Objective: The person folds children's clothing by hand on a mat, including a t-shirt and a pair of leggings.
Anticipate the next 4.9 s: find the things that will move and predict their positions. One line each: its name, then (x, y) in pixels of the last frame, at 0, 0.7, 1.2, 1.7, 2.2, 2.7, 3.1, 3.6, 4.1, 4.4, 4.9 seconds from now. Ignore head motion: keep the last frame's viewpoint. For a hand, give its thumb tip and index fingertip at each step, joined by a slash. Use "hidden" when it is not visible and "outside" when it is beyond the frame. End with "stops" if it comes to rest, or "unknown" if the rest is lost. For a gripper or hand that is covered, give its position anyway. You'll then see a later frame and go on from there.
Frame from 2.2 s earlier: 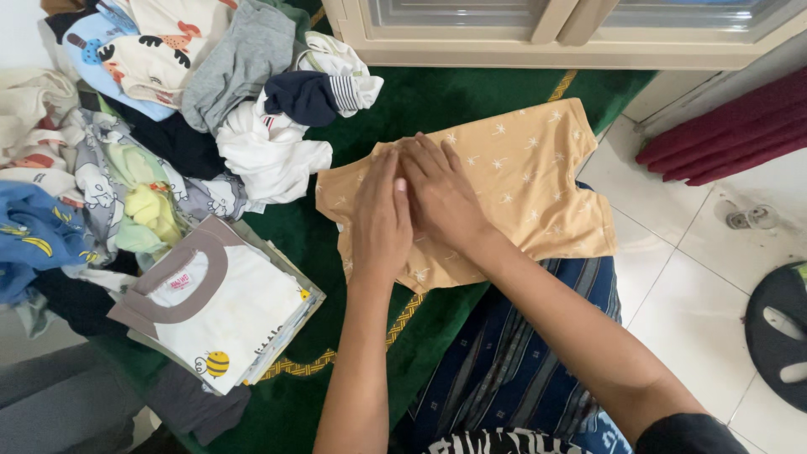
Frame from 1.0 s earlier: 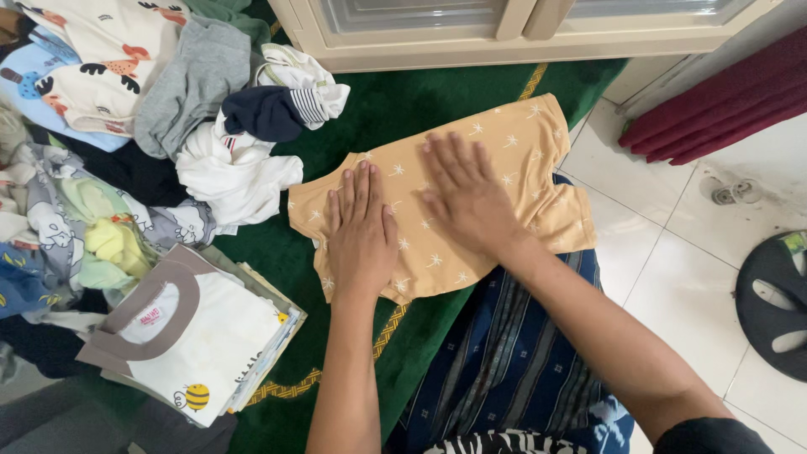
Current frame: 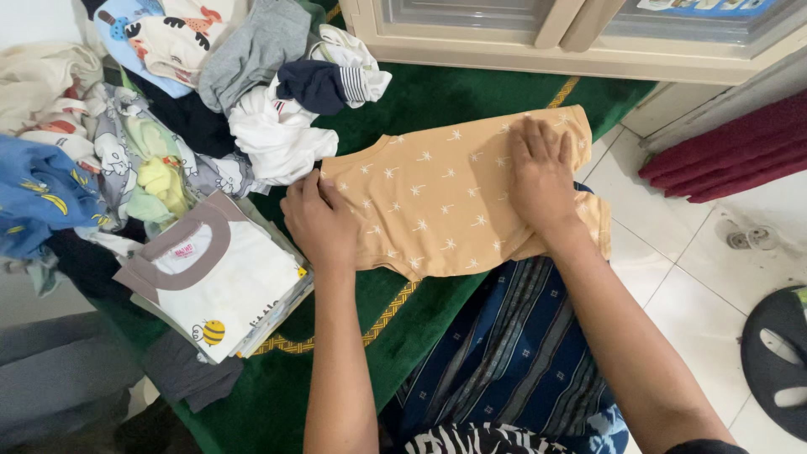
orange palm-print baby romper: (460, 195) (460, 195) (460, 195) (460, 195) (460, 193) (464, 203) (466, 209) (466, 213) (473, 211) (480, 207) (487, 207)
left hand: (329, 184)/(320, 172) (323, 174)/(320, 166) (323, 173)/(314, 162) (320, 181)/(314, 157) (319, 180)/(320, 173) (323, 187)/(326, 172) (318, 195)/(323, 182) (322, 182)/(317, 178) (363, 181)/(364, 163) (425, 198)/(431, 180) (427, 193)/(431, 183)
right hand: (511, 160)/(516, 128) (386, 203)/(384, 161) (387, 203)/(384, 162) (395, 189)/(389, 160) (390, 157)/(386, 147) (404, 189)/(389, 174) (412, 207)/(391, 180) (427, 204)/(409, 179) (534, 166)/(533, 153) (610, 163)/(602, 140) (606, 153)/(604, 142)

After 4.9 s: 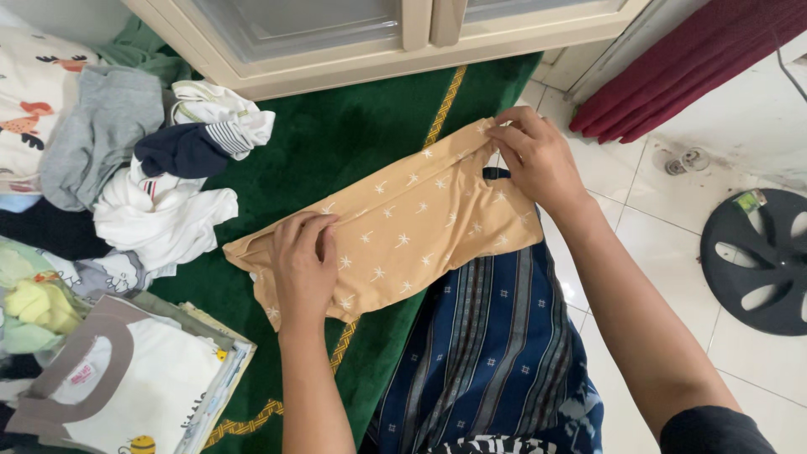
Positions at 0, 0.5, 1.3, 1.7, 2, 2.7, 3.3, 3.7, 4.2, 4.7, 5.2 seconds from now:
orange palm-print baby romper: (397, 227) (395, 231) (388, 235) (382, 238) (383, 236) (376, 206) (380, 199) (380, 199) (380, 199) (373, 205) (373, 205)
left hand: (332, 230)/(332, 219) (325, 229)/(329, 219) (209, 241)/(213, 226) (225, 235)/(223, 242) (236, 247)/(226, 247) (221, 237)/(212, 234) (314, 218)/(310, 203) (313, 219)/(303, 197) (293, 255)/(292, 218) (285, 338)/(283, 301) (281, 329)/(277, 305)
right hand: (497, 141)/(491, 132) (514, 167)/(503, 149) (493, 140)/(495, 124) (485, 135)/(495, 135) (481, 137)/(492, 126) (464, 99)/(474, 77) (354, 207)/(346, 173) (399, 162)/(410, 119) (401, 181)/(396, 157) (374, 288)/(358, 273) (374, 287)/(357, 278)

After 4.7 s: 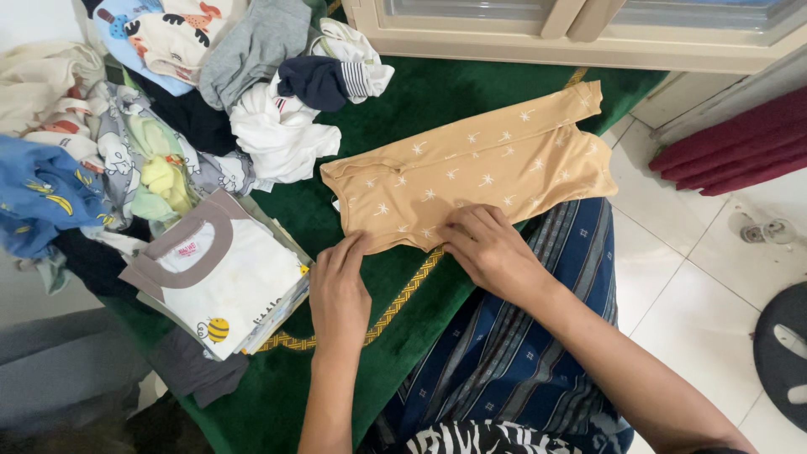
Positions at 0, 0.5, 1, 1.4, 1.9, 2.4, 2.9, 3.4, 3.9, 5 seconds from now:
orange palm-print baby romper: (467, 174) (467, 174) (469, 172) (472, 167) (469, 161) (475, 162) (482, 164) (484, 163) (472, 159) (473, 158)
left hand: (355, 271)/(365, 236) (354, 261)/(358, 238) (360, 245)/(354, 232) (358, 231)/(345, 221) (370, 230)/(367, 213) (432, 211)/(430, 195) (448, 199)/(452, 179) (450, 191)/(451, 175) (445, 187)/(440, 182) (442, 186)/(441, 174)
right hand: (451, 250)/(442, 230) (451, 249)/(440, 235) (439, 223)/(438, 213) (428, 196)/(430, 192) (422, 192)/(430, 185) (497, 205)/(498, 177) (620, 204)/(612, 188) (633, 162)/(634, 157) (616, 121)/(626, 107) (619, 148)/(638, 125)

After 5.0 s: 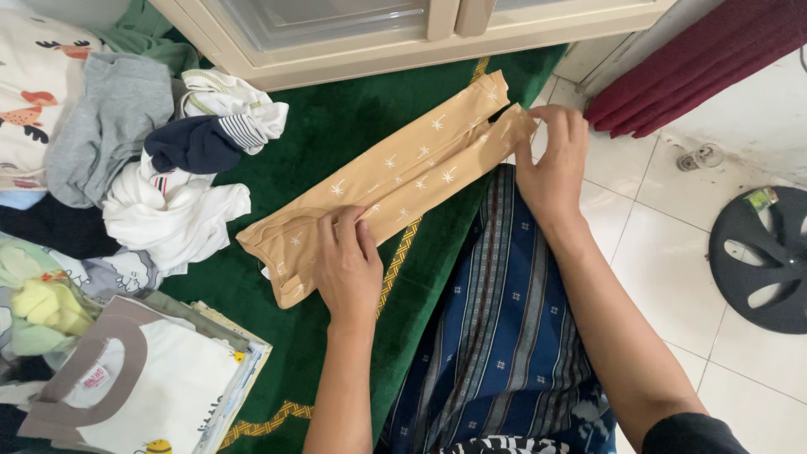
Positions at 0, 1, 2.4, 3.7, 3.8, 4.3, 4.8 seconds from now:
left hand: (362, 221)/(358, 209) (353, 223)/(347, 223) (355, 230)/(334, 189) (375, 201)/(345, 162) (377, 197)/(346, 162) (378, 202)/(348, 163) (439, 163)/(411, 122)
right hand: (524, 136)/(533, 113) (493, 137)/(485, 126) (414, 150)/(411, 103) (420, 153)/(403, 117) (392, 183)/(374, 142) (404, 159)/(399, 111) (411, 168)/(400, 115)

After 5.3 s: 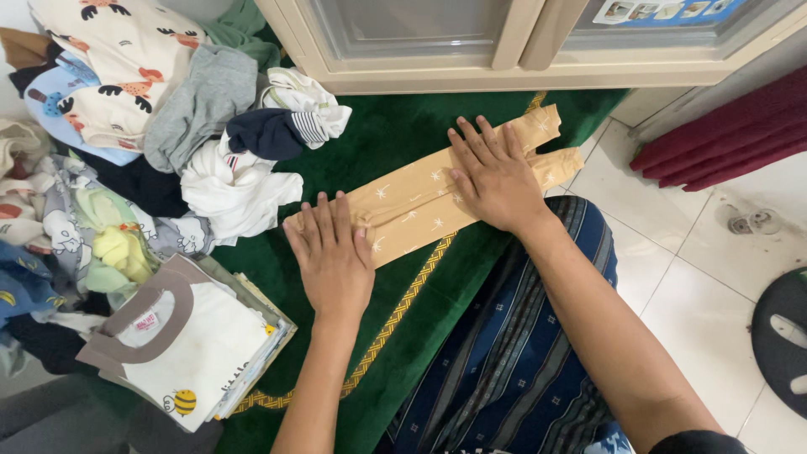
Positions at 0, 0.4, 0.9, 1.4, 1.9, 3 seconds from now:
left hand: (359, 228)/(338, 194) (349, 231)/(323, 199) (347, 231)/(318, 200) (348, 236)/(314, 204) (334, 232)/(316, 213) (335, 231)/(326, 209)
right hand: (455, 172)/(456, 129) (458, 173)/(456, 133) (384, 214)/(375, 176) (425, 192)/(420, 150) (391, 218)/(380, 179) (401, 212)/(387, 179)

